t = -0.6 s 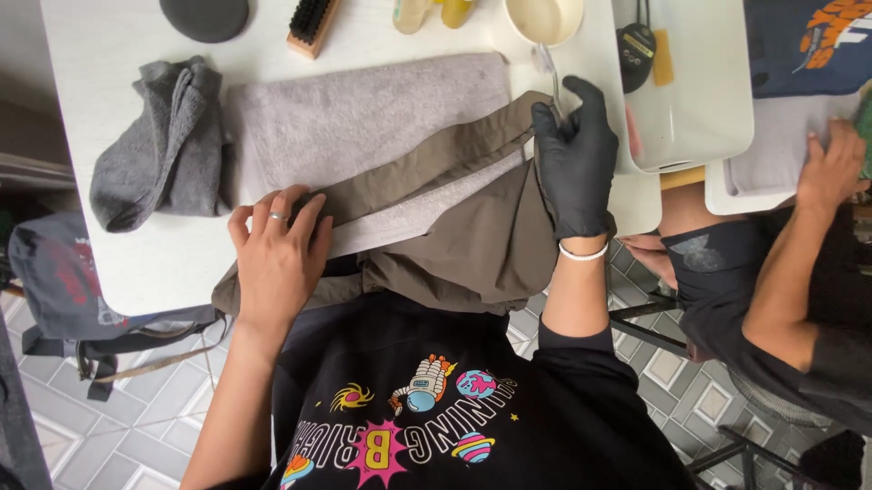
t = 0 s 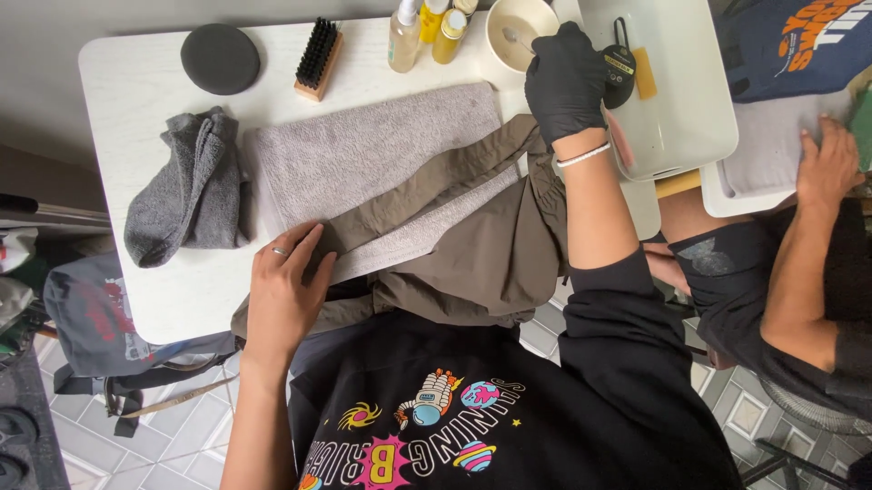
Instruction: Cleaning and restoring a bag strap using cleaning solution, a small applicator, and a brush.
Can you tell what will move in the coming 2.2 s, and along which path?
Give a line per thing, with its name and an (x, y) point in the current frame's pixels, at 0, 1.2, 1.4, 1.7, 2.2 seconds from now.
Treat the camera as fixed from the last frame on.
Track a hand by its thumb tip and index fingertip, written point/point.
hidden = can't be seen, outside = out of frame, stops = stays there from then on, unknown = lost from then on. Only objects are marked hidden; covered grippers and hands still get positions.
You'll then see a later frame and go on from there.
small toothbrush applicator: (527, 48) (339, 237) (348, 256) (343, 250) (345, 264)
left hand: (331, 256)/(321, 227) (325, 269)/(260, 208) (326, 267)/(249, 204) (328, 268)/(241, 205) (332, 265)/(233, 204)
right hand: (542, 60)/(540, 66) (364, 250)/(354, 236) (374, 266)/(363, 252) (362, 265)/(352, 251) (365, 276)/(357, 269)

